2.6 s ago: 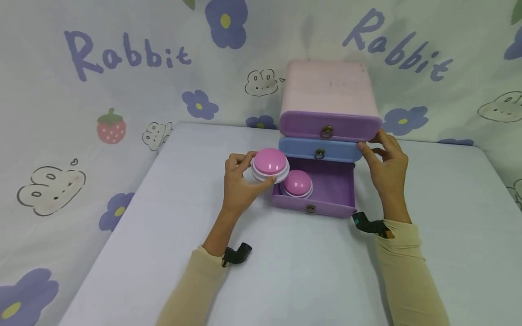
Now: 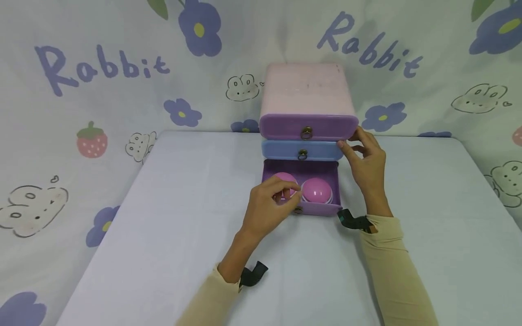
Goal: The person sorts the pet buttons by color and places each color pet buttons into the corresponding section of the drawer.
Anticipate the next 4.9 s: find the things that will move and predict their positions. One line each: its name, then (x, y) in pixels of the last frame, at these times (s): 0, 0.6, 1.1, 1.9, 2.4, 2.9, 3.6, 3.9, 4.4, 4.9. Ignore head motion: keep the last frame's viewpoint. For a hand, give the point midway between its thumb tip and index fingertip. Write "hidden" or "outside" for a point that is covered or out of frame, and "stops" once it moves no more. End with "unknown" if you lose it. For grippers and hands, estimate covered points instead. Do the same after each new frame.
purple drawer with ring pull: (302, 197) (302, 197) (300, 197) (303, 187) (304, 182) (303, 176) (302, 170) stops
left hand: (291, 195) (287, 213) (288, 215) (291, 203) (291, 195) (291, 185) (290, 175) stops

